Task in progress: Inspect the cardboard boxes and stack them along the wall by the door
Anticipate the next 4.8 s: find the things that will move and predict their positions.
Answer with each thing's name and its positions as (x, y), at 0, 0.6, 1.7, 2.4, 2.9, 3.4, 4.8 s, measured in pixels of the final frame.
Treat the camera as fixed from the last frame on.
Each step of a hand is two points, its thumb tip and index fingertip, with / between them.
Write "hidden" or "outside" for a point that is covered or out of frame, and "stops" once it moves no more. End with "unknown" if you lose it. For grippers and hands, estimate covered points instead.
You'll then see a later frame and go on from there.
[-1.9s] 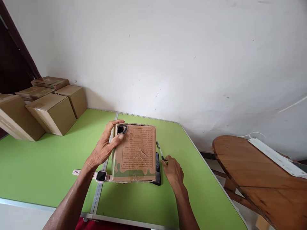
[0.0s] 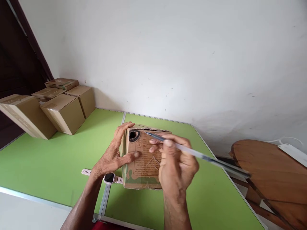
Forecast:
cardboard box with green print: (145, 158) (144, 154) (143, 157) (156, 152) (167, 148) (142, 157) (141, 163)
black and clear pen: (197, 155) (177, 163) (176, 172) stops
black smartphone: (167, 174) (167, 174) (213, 182) (132, 159) (142, 164) (195, 197) (153, 182)
left hand: (140, 153)/(135, 124) (134, 144)/(131, 120) (134, 147)/(131, 121) unknown
right hand: (169, 137)/(167, 138) (180, 173)/(180, 175) (221, 186)/(199, 169) (147, 151)/(122, 150) (163, 157)/(128, 155) (216, 191)/(185, 181) (161, 160)/(148, 158)

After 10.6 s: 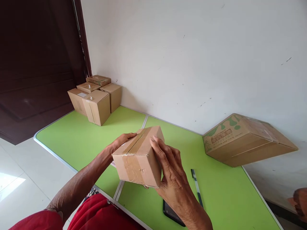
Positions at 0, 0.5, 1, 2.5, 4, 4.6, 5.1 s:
black and clear pen: (197, 187) (197, 187) (197, 187) (197, 187) (204, 160) (207, 164) (276, 168)
narrow cardboard box with white label: (139, 157) (170, 148) (160, 159) (156, 156) (155, 152) (154, 153) (153, 152)
left hand: (137, 133)/(144, 140) (147, 139)/(150, 135) (164, 156)/(157, 138) (165, 141)/(162, 117) (161, 152)/(157, 116) (160, 150)/(154, 116) (161, 150)/(152, 115)
right hand: (151, 169)/(153, 140) (174, 162)/(174, 144) (186, 145)/(161, 135) (169, 138)/(171, 147) (176, 142)/(177, 140) (174, 144)/(173, 145) (221, 139)/(214, 142)

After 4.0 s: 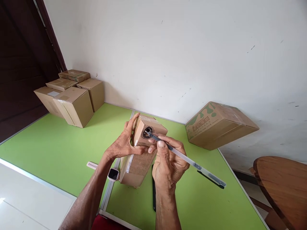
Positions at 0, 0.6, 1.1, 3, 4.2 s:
black and clear pen: (187, 160) (191, 163) (258, 163) (174, 172) (174, 172)
black smartphone: (154, 194) (154, 194) (154, 194) (156, 179) (146, 161)
narrow cardboard box with white label: (141, 151) (140, 152) (140, 152) hidden (131, 126)
right hand: (159, 141)/(160, 139) (157, 143)/(156, 144) (202, 134)/(196, 137) (174, 166)/(140, 159) (161, 153)/(131, 151)

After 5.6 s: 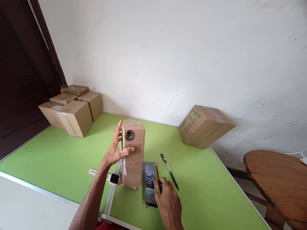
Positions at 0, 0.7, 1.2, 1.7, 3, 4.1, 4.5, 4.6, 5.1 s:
narrow cardboard box with white label: (133, 154) (134, 145) (253, 182) (244, 144) (229, 132) hidden hidden hidden (210, 137)
plain taped cardboard box: (76, 118) (76, 118) (76, 118) (76, 118) (76, 118) (76, 118) (93, 127) (97, 129) (103, 130)
left hand: (135, 147)/(121, 121) (124, 135)/(121, 123) (203, 152)/(206, 163) unknown
right hand: (158, 178)/(157, 184) (150, 171)/(151, 149) (190, 193)/(287, 197) (202, 153)/(236, 156) (197, 153)/(213, 151) (90, 119)/(93, 119) unknown

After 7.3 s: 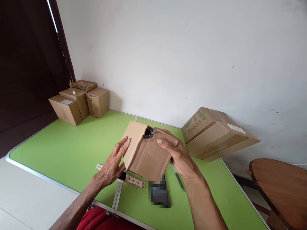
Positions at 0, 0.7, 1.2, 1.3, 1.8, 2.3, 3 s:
black and clear pen: (177, 177) (177, 177) (177, 177) (177, 177) (177, 177) (177, 177) (199, 157)
plain taped cardboard box: (148, 152) (145, 162) (147, 166) (146, 166) (147, 162) (157, 157) (151, 159)
left hand: (127, 160)/(128, 140) (138, 150)/(135, 143) (145, 151)/(140, 147) (145, 149)/(139, 147) (143, 154)/(140, 135) (154, 149)/(153, 131) (150, 151)/(150, 130)
right hand: (159, 137)/(152, 131) (153, 156)/(156, 150) (153, 151)/(156, 159) (151, 151)/(154, 156) (148, 144)/(152, 148) (177, 162)/(180, 163) (180, 148)/(177, 145)

